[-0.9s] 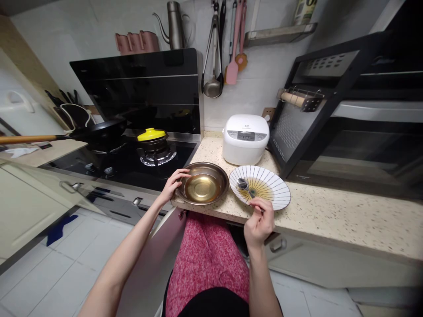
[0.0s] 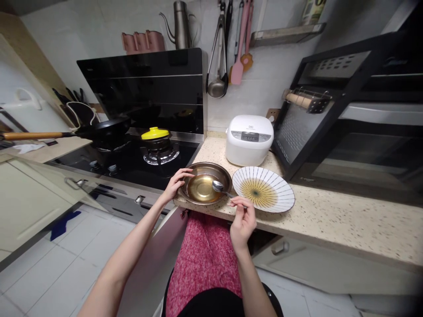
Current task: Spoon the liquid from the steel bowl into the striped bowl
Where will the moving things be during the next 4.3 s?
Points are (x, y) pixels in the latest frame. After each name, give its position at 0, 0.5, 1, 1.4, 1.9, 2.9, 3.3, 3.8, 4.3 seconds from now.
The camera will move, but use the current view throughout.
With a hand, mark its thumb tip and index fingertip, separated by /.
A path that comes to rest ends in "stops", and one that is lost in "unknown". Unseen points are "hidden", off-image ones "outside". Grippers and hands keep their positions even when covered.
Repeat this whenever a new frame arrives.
metal spoon: (223, 191) (214, 195) (214, 192) (219, 191) (232, 190) (251, 190) (241, 189) (219, 194) (215, 194)
right hand: (241, 204)/(233, 205) (225, 199)/(219, 201) (227, 201)/(221, 202) (235, 203)/(228, 205) (253, 207)/(246, 208) (258, 209)/(250, 204) (264, 210)/(257, 208) (233, 202)/(226, 203) (226, 199)/(220, 200)

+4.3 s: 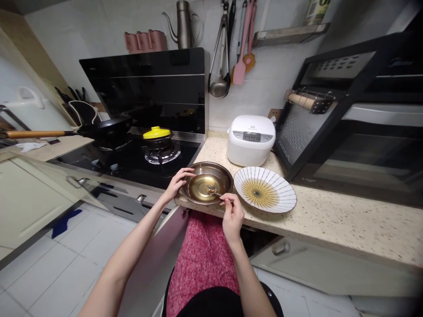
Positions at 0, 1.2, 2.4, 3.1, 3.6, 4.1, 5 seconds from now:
metal spoon: (216, 194) (234, 189) (252, 193) (253, 191) (254, 191) (254, 191) (242, 189)
right hand: (228, 199)/(221, 200) (256, 206)/(248, 206) (271, 208)/(263, 206) (263, 210)/(256, 206) (263, 210)/(256, 206) (268, 211)/(261, 207) (264, 208)/(257, 207)

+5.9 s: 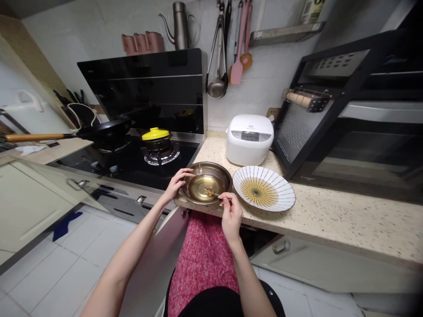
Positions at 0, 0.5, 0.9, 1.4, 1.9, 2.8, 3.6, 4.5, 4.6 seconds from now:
metal spoon: (214, 194) (213, 192) (220, 190) (235, 189) (253, 190) (255, 191) (256, 194) (256, 193) (253, 190)
right hand: (226, 197)/(220, 199) (229, 199)/(223, 201) (237, 200)/(230, 202) (258, 203)/(251, 203) (277, 205)/(270, 204) (265, 206)/(258, 202) (270, 207)/(263, 204) stops

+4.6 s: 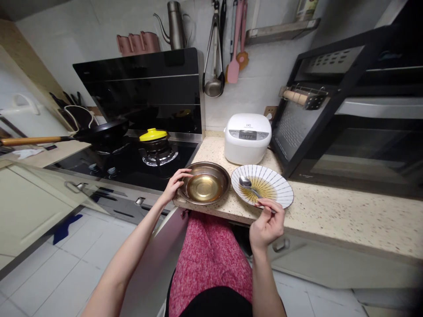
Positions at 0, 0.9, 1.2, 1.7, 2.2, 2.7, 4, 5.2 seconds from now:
metal spoon: (251, 189) (213, 194) (212, 195) (214, 191) (227, 189) (251, 191) (229, 189) (212, 193)
right hand: (269, 207)/(261, 205) (225, 197)/(218, 199) (224, 197)/(218, 199) (232, 200)/(225, 202) (252, 203)/(244, 203) (272, 206)/(264, 205) (249, 206)/(242, 206) (227, 199)/(220, 200)

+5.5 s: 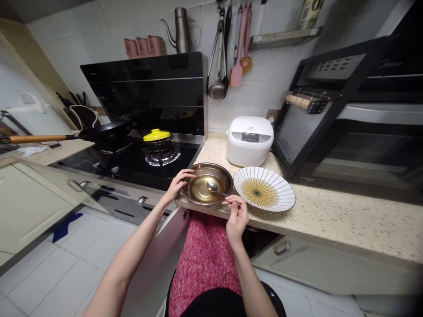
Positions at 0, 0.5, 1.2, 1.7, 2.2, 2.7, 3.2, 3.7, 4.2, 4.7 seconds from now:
metal spoon: (219, 192) (231, 190) (254, 190) (252, 190) (225, 192) (215, 194) (214, 193) (216, 190) (221, 191) (237, 189)
right hand: (236, 201)/(228, 203) (253, 204)/(246, 204) (268, 208)/(261, 206) (259, 210)/(252, 206) (241, 202)/(234, 203) (229, 197)/(223, 199) (229, 199)/(223, 201) (232, 200)/(225, 202) (239, 202)/(232, 203) (262, 205)/(255, 205)

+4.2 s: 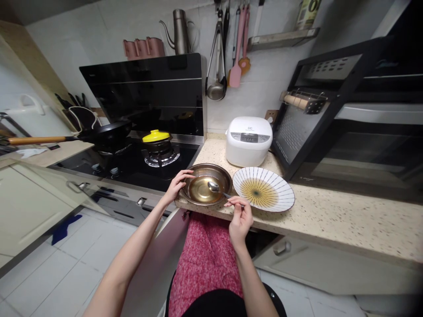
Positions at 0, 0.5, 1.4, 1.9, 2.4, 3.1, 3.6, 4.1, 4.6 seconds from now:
metal spoon: (220, 191) (236, 189) (251, 189) (250, 190) (237, 191) (216, 195) (213, 195) (225, 190) (249, 190)
right hand: (238, 203)/(231, 204) (261, 205)/(254, 205) (261, 208)/(253, 204) (262, 208)/(255, 204) (256, 208)/(249, 208) (228, 198)/(222, 200) (231, 198)/(225, 200) (247, 201)/(239, 202) (268, 207)/(260, 205)

